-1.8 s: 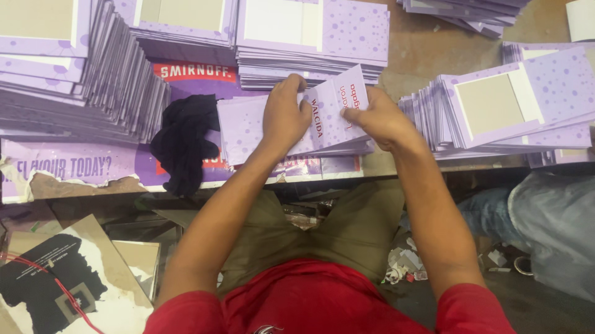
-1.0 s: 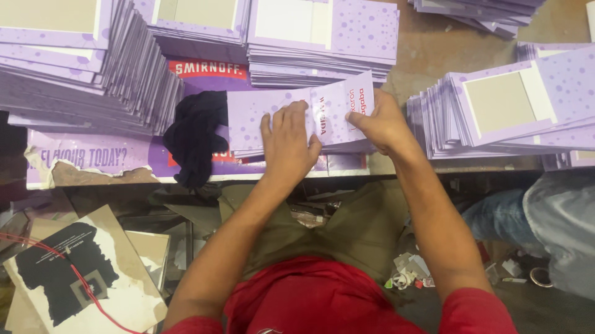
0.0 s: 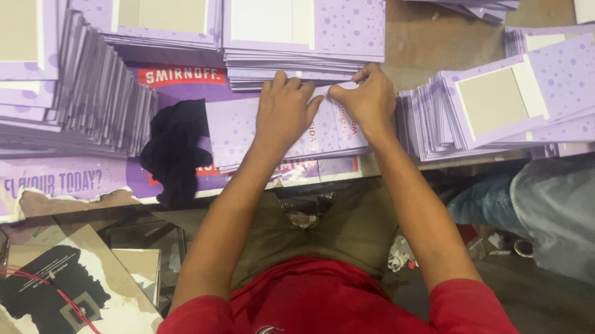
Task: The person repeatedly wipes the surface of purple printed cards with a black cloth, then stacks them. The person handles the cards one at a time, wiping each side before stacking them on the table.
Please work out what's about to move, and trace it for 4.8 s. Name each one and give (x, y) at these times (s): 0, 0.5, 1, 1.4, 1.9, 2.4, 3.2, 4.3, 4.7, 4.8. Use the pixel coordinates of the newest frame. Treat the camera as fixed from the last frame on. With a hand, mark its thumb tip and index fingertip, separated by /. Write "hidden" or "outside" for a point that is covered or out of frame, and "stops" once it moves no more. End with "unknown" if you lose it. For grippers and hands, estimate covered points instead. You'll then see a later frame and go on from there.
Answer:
purple printed card with grey panel: (286, 125) (286, 128) (285, 123) (288, 121) (299, 131) (292, 122) (290, 119) (327, 5) (301, 8) (301, 8)
purple printed card with grey panel: hidden hidden hidden hidden hidden hidden hidden (298, 122) (286, 119) (280, 118)
left hand: (320, 99)/(310, 89) (321, 100)/(309, 90) (324, 104)/(307, 90) (333, 106)/(313, 77) (305, 152)/(320, 127) (326, 163)/(321, 119) (303, 116)/(299, 89) (286, 66)/outside (310, 126)/(324, 48) (316, 153)/(321, 83)
right hand: (333, 90)/(358, 80) (339, 136)/(365, 123) (339, 112)/(362, 100) (345, 122)/(356, 106) (393, 107)/(382, 93) (340, 94)/(358, 80) (352, 119)/(358, 108) (377, 40)/(374, 53) (344, 106)/(360, 96) (340, 107)/(357, 95)

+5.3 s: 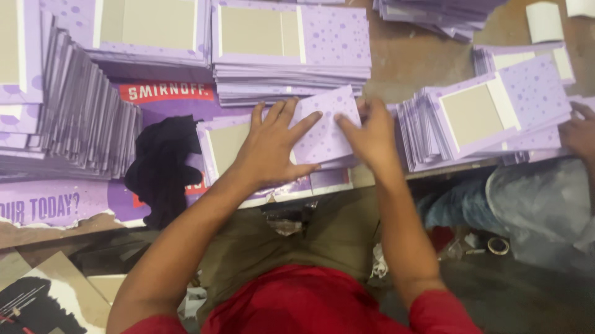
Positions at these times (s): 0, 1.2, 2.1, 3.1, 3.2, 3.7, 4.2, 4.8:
purple printed card with grey panel: (283, 139) (281, 143) (286, 135) (288, 142) (281, 146) (266, 143) (264, 144) (267, 139)
left hand: (315, 168)/(317, 114) (295, 133)/(288, 104) (296, 157)/(288, 123) (277, 154)/(274, 130) (276, 162)/(277, 154) (291, 178)/(295, 136) (277, 145)/(269, 111) (279, 149)/(271, 112)
right hand: (337, 115)/(354, 104) (337, 151)/(349, 140) (318, 147)/(335, 127) (338, 140)/(342, 129) (353, 125)/(346, 117) (313, 115)/(327, 104) (319, 162)/(338, 138) (321, 143)/(330, 127)

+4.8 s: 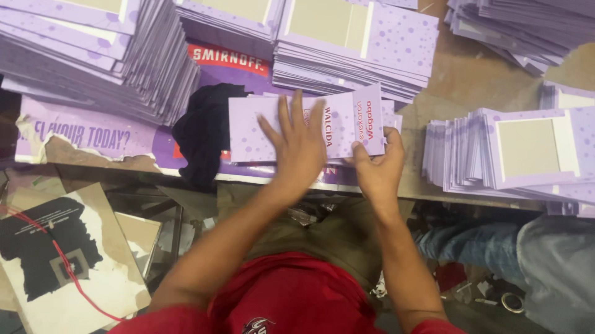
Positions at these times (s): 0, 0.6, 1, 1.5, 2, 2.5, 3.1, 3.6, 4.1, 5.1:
black cloth: (203, 130) (206, 118) (365, 97) (289, 80) (350, 104) (220, 99) (217, 111) stops
purple printed card with grey panel: (307, 125) (323, 129) (315, 132) (320, 130) (310, 129) (341, 115) (353, 40) stops
purple printed card with grey panel: (319, 147) (319, 147) (319, 147) (319, 147) (319, 147) (319, 147) (319, 147) (334, 132) (338, 136) (334, 139)
left hand: (314, 139)/(316, 101) (212, 132)/(208, 104) (374, 137)/(379, 110) (274, 109)/(267, 92) (371, 116)/(376, 100) (220, 102)/(208, 83) (335, 73)/(342, 31) (343, 174)/(344, 115) (343, 174)/(348, 120) (327, 122)/(330, 88)
right hand: (356, 143)/(369, 130) (372, 144)/(380, 136) (375, 139)/(372, 139) (382, 143)/(371, 153) (373, 149)/(364, 158) (408, 154)/(395, 149) (385, 130)/(401, 112) (374, 140)/(391, 135) (361, 127)/(391, 109) (361, 143)/(368, 131)

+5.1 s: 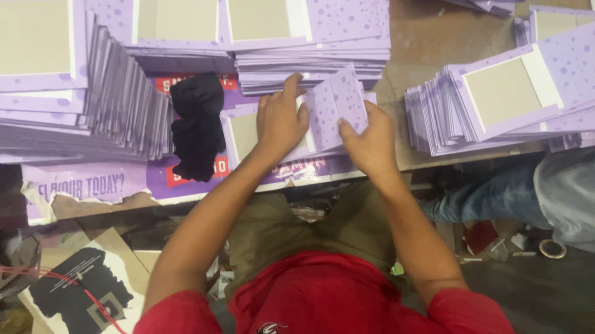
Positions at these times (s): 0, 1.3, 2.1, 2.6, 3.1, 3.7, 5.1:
black cloth: (197, 125) (197, 125) (197, 125) (197, 125) (197, 125) (197, 125) (193, 107)
purple printed card with grey panel: (297, 123) (304, 120) (278, 111) (275, 118) (286, 131) (290, 141) (289, 134)
left hand: (304, 108)/(299, 73) (303, 171)/(299, 124) (300, 160)/(297, 128) (300, 160)/(297, 127) (306, 111)/(295, 97) (319, 151)/(297, 102) (211, 138)/(181, 111)
right hand: (340, 121)/(344, 108) (356, 108)/(366, 87) (336, 133)/(360, 106) (340, 141)/(365, 119) (350, 128)/(360, 103) (343, 134)/(354, 110) (345, 130)/(350, 117)

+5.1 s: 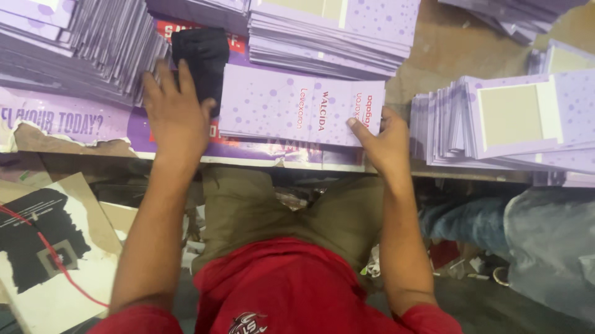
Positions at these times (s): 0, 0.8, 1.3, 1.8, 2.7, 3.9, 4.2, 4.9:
black cloth: (202, 65) (325, 121) (231, 97) (238, 124) (263, 130) (194, 116) (183, 127) (183, 127)
purple printed card with grey panel: (302, 106) (303, 103) (313, 106) (310, 105) (306, 104) (309, 100) (309, 100) (317, 103)
left hand: (214, 104)/(188, 67) (375, 128)/(377, 90) (258, 78)/(252, 60) (273, 109)/(270, 95) (315, 149)/(320, 143) (215, 98)/(202, 95) (248, 86)/(226, 72) (270, 84)/(254, 67)
right hand: (352, 123)/(360, 110) (379, 119)/(376, 119) (377, 115)/(376, 124) (380, 111)/(377, 120) (380, 111)/(377, 122) (382, 106)/(380, 109) (382, 99)/(380, 104) (384, 108)/(382, 112)

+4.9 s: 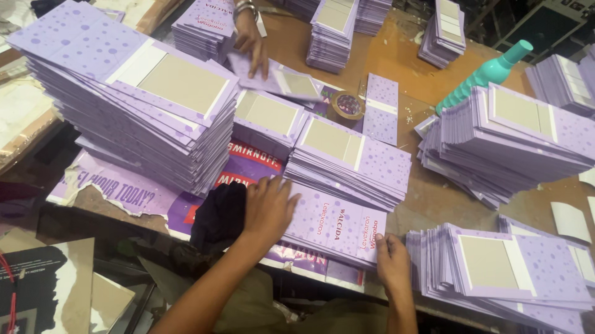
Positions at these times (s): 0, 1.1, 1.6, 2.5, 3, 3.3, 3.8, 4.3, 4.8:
black cloth: (219, 216) (219, 216) (219, 216) (228, 213) (236, 213) (232, 209) (227, 213) (231, 220) (255, 180)
purple printed card with grey panel: (327, 221) (340, 221) (323, 234) (334, 232) (334, 232) (338, 225) (337, 227) (333, 222) (329, 224)
purple printed card with white panel: hidden hidden hidden hidden hidden (291, 32) (291, 32) (268, 180) (275, 141)
left hand: (297, 198)/(287, 183) (267, 209)/(272, 202) (256, 222)/(262, 212) (263, 223)/(251, 196) (255, 241)/(252, 207) (241, 233)/(242, 206) (237, 218)/(230, 197) (252, 191)/(247, 190) (263, 150)/(267, 151)
right hand: (380, 237)/(376, 240) (406, 250)/(404, 238) (383, 247)/(393, 228) (387, 244)/(387, 235) (380, 243)/(390, 230) (382, 241)/(391, 232) (377, 236)/(384, 226) (371, 234)/(381, 224) (369, 234)/(378, 224)

